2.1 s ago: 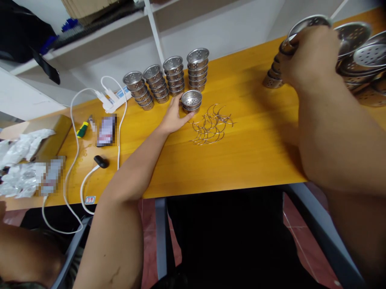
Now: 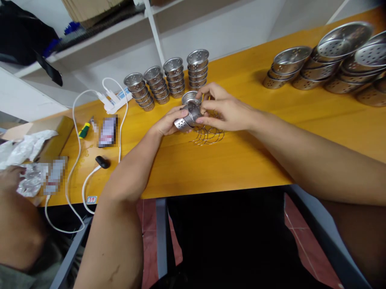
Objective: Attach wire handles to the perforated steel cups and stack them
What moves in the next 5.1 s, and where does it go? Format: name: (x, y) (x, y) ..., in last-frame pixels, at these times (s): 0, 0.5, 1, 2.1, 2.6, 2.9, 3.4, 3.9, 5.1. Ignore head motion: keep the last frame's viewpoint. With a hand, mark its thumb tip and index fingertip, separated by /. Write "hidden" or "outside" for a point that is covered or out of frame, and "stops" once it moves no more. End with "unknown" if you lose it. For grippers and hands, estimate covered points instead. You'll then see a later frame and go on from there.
short stack of perforated steel cups: (191, 96) (191, 96) (191, 96) (191, 96) (196, 109) (195, 108) (199, 101) (203, 91) (203, 91)
perforated steel cup: (189, 116) (188, 114) (188, 115) (171, 97) (178, 103) (177, 100) (195, 98) (202, 94) (204, 87)
perforated steel cup: (182, 121) (182, 120) (181, 121) (170, 104) (176, 108) (176, 106) (185, 110) stops
left hand: (189, 110)/(197, 112) (189, 110)/(194, 110) (189, 111)/(194, 110) (157, 86)/(176, 93) (173, 92)/(182, 98) (174, 92)/(179, 93) (198, 118)/(192, 85) (198, 115)/(186, 97) (196, 119)/(184, 101)
right hand: (196, 126)/(203, 121) (194, 121)/(198, 116) (195, 123)/(199, 117) (203, 126)/(207, 121) (199, 116)/(197, 98) (199, 117)/(195, 91) (196, 117)/(193, 84) (195, 107)/(198, 82) (199, 120)/(186, 118)

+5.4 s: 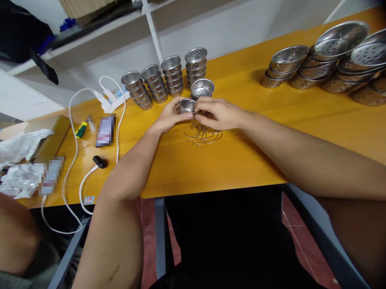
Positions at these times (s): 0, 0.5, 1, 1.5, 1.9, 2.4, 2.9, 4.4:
short stack of perforated steel cups: (203, 91) (203, 91) (203, 91) (203, 91) (203, 91) (203, 91) (203, 91) (189, 108)
perforated steel cup: (188, 106) (188, 106) (187, 106) (186, 106) (175, 98) (191, 93) (200, 84) (189, 92)
left hand: (193, 118)/(188, 103) (189, 111)/(188, 102) (187, 116)/(187, 99) (187, 112)/(186, 99) (177, 95)/(174, 94) (186, 106)/(185, 87) (192, 112)/(184, 91) (196, 117)/(192, 95)
right hand: (194, 119)/(192, 119) (192, 116)/(191, 115) (191, 118)/(194, 112) (191, 116)/(196, 112) (194, 131)/(194, 126) (196, 109)/(190, 102) (201, 99)/(197, 96) (188, 111)/(187, 109)

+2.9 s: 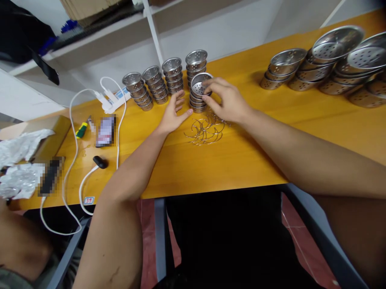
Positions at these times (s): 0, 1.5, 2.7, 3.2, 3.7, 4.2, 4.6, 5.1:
short stack of perforated steel cups: (198, 103) (190, 108) (188, 97) (188, 97) (187, 84) stops
perforated steel cup: (201, 85) (190, 93) (187, 87) (187, 87) (185, 87) hidden hidden hidden
perforated steel cup: hidden (286, 63) hidden (277, 60) (204, 80) (193, 106) stops
left hand: (193, 113)/(185, 92) (197, 117)/(192, 96) (191, 110)/(177, 93) (190, 110)/(179, 93) (198, 114)/(177, 77) (201, 123)/(198, 92) (201, 120)/(193, 87) (203, 123)/(195, 88)
right hand: (201, 100)/(197, 97) (189, 112)/(188, 110) (251, 78)/(275, 50) (269, 75)/(268, 72) (204, 99)/(197, 97) (190, 124)/(188, 120) (194, 122)/(189, 112) (197, 121)/(189, 110)

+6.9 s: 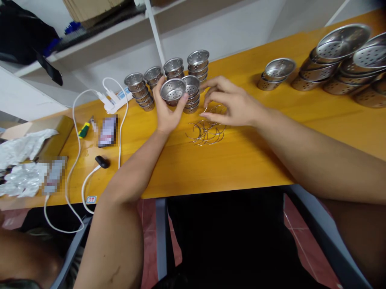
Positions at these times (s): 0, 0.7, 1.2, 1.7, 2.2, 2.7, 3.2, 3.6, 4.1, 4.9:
short stack of perforated steel cups: (192, 97) (192, 97) (192, 97) (191, 106) (192, 105) (192, 103) (192, 102) (203, 94) (227, 66) (227, 64)
perforated steel cup: (173, 92) (178, 87) (184, 88) (190, 93) (192, 93) (191, 92) (191, 90) (202, 83) (232, 49) (231, 47)
left hand: (182, 99)/(162, 77) (179, 96)/(171, 78) (187, 104)/(175, 82) (192, 111)/(183, 82) (194, 112)/(188, 82) (200, 115)/(187, 83) (199, 113)/(186, 85) (199, 117)/(187, 87) (195, 117)/(193, 100) (196, 117)/(196, 106)
right hand: (201, 121)/(200, 111) (198, 119)/(194, 81) (196, 115)/(196, 72) (197, 110)/(188, 89) (191, 114)/(182, 106) (193, 109)/(183, 104) (192, 116)/(183, 90) (194, 116)/(202, 82) (225, 89)/(229, 79) unknown

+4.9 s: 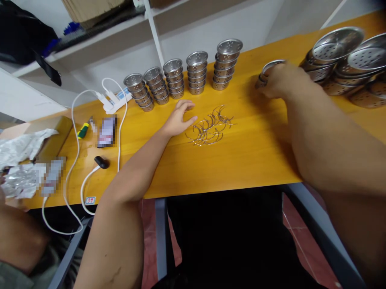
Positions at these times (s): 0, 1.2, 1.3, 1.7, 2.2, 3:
left hand: (196, 118)/(195, 107) (196, 119)/(192, 98) (197, 119)/(192, 98) (197, 118)/(192, 96) (197, 114)/(193, 92) (197, 114)/(193, 89)

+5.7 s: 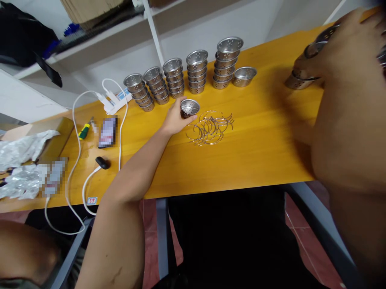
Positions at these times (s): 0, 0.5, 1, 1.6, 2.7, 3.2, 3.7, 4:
nested perforated steel cups: (321, 42) (312, 35) (296, 24) (196, 102) (194, 104) (195, 103) (182, 96) (163, 95)
left hand: (194, 118)/(186, 98) (193, 118)/(187, 99) (197, 119)/(182, 90) (197, 119)/(192, 89) (201, 116)/(195, 91) (202, 116)/(196, 91) (192, 106)/(177, 83) (174, 94)/(163, 87)

